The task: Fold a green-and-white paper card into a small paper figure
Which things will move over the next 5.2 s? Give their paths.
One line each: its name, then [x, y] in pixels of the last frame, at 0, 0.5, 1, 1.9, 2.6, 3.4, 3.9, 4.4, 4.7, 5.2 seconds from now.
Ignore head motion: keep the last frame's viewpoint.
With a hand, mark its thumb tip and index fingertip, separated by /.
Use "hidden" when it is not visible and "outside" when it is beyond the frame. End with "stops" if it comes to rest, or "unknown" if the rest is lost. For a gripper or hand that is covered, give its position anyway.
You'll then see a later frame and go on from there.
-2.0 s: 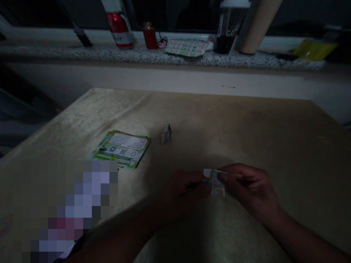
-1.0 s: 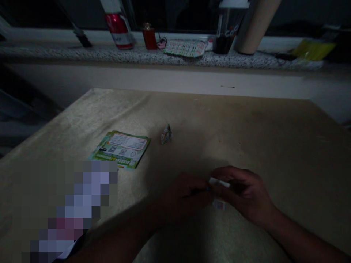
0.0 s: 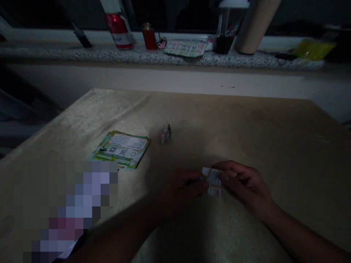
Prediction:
folded printed paper card: [213, 181] [210, 174] [208, 168] [208, 168] [206, 180] stops
left hand: [211, 186]/[208, 198] [209, 180]/[214, 189] [208, 175]/[211, 184] [202, 173]/[198, 175] [201, 193]/[201, 181] [199, 175]/[196, 176] [200, 172]/[193, 174] [200, 176]/[204, 171] [200, 175]/[203, 171] [201, 175]/[203, 175]
right hand: [218, 174]/[212, 172] [218, 177]/[211, 173] [218, 174]/[217, 163] [219, 179]/[215, 171] [216, 187]/[211, 183] [215, 178]/[215, 182] [213, 174]/[216, 181] [209, 175]/[216, 182] [210, 177]/[211, 173] [209, 180]/[208, 171]

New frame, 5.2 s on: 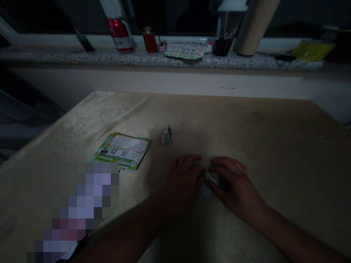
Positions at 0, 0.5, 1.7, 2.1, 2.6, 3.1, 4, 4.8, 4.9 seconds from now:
folded printed paper card: [208, 183] [211, 181] [213, 182] [212, 180] [216, 186] [219, 186] [214, 183] stops
left hand: [201, 176]/[204, 176] [202, 177]/[204, 176] [210, 181]/[208, 192] [213, 182]/[210, 188] [214, 184]/[209, 194] [211, 185]/[208, 195] [208, 181]/[206, 187] [211, 187]/[208, 177] [208, 187]/[207, 171]
right hand: [210, 181]/[208, 173] [210, 180]/[210, 179] [214, 183]/[211, 191] [217, 181]/[216, 193] [216, 185]/[216, 196] [216, 184]/[213, 193] [219, 183]/[213, 194] [220, 184]/[217, 180] [221, 182]/[220, 174]

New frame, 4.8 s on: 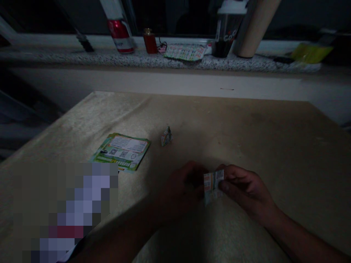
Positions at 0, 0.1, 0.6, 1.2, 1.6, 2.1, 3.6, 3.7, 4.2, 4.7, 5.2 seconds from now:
folded printed paper card: [213, 185] [212, 185] [214, 190] [212, 173] [213, 176] [213, 177] stops
left hand: [211, 188]/[208, 178] [208, 188]/[207, 172] [206, 193]/[208, 186] [203, 183]/[205, 179] [204, 180]/[205, 185] [204, 180]/[193, 185] [204, 178]/[199, 183] [204, 178]/[198, 184] [205, 180]/[198, 187] [204, 177]/[206, 178] [207, 187]/[209, 183]
right hand: [220, 185]/[217, 181] [221, 183]/[220, 175] [222, 186]/[218, 185] [224, 183]/[222, 183] [222, 181]/[223, 189] [220, 179]/[227, 193] [216, 180]/[219, 184] [213, 182]/[214, 187] [211, 186]/[211, 197] [216, 183]/[219, 201] [216, 186]/[215, 175]

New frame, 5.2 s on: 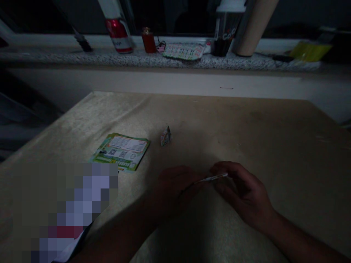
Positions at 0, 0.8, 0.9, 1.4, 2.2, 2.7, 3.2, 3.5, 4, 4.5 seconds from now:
folded printed paper card: [212, 178] [211, 185] [213, 183] [210, 178] [210, 179] [210, 175] [211, 178] [213, 181] [210, 181] [207, 179]
left hand: [207, 186]/[209, 182] [208, 189]/[207, 194] [208, 187]/[207, 193] [204, 182]/[204, 186] [207, 190]/[214, 177] [207, 184]/[210, 170] [207, 186]/[213, 182] [208, 189]/[211, 181] [204, 192]/[210, 186] [212, 193]/[205, 165]
right hand: [216, 185]/[214, 174] [216, 188]/[212, 188] [216, 186]/[215, 187] [215, 179]/[213, 179] [213, 187]/[208, 175] [216, 185]/[207, 184] [219, 191]/[217, 198] [210, 192]/[209, 195] [212, 194]/[207, 190] [211, 192]/[218, 179]

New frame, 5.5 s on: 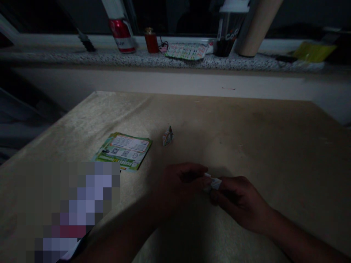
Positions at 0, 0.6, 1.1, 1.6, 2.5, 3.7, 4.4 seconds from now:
left hand: [211, 181]/[208, 175] [210, 183]/[206, 184] [213, 184]/[211, 187] [212, 188]/[212, 188] [207, 176]/[206, 177] [223, 198]/[217, 182] [217, 182]/[214, 190]
right hand: [210, 195]/[213, 204] [217, 187]/[219, 202] [215, 186]/[222, 196] [216, 190]/[230, 205] [220, 180]/[223, 195] [229, 174]/[223, 176] [216, 187]/[217, 201]

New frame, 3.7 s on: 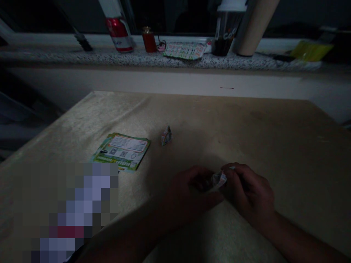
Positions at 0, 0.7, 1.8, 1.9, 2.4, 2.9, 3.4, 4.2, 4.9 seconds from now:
folded printed paper card: [216, 182] [215, 178] [218, 192] [219, 194] [221, 203] [222, 208] [219, 191] [213, 184] [218, 178]
left hand: [222, 197]/[216, 181] [216, 182]/[212, 190] [221, 205]/[215, 215] [221, 204]/[210, 214] [221, 206]/[213, 220] [221, 207]/[209, 223] [222, 197]/[211, 203] [212, 189]/[207, 192] [211, 186]/[208, 187]
right hand: [227, 173]/[222, 176] [215, 187]/[215, 200] [218, 192]/[224, 217] [218, 194]/[223, 219] [218, 209]/[224, 230] [216, 218]/[227, 232] [218, 194]/[223, 216] [213, 191]/[215, 199] [218, 183]/[223, 194]

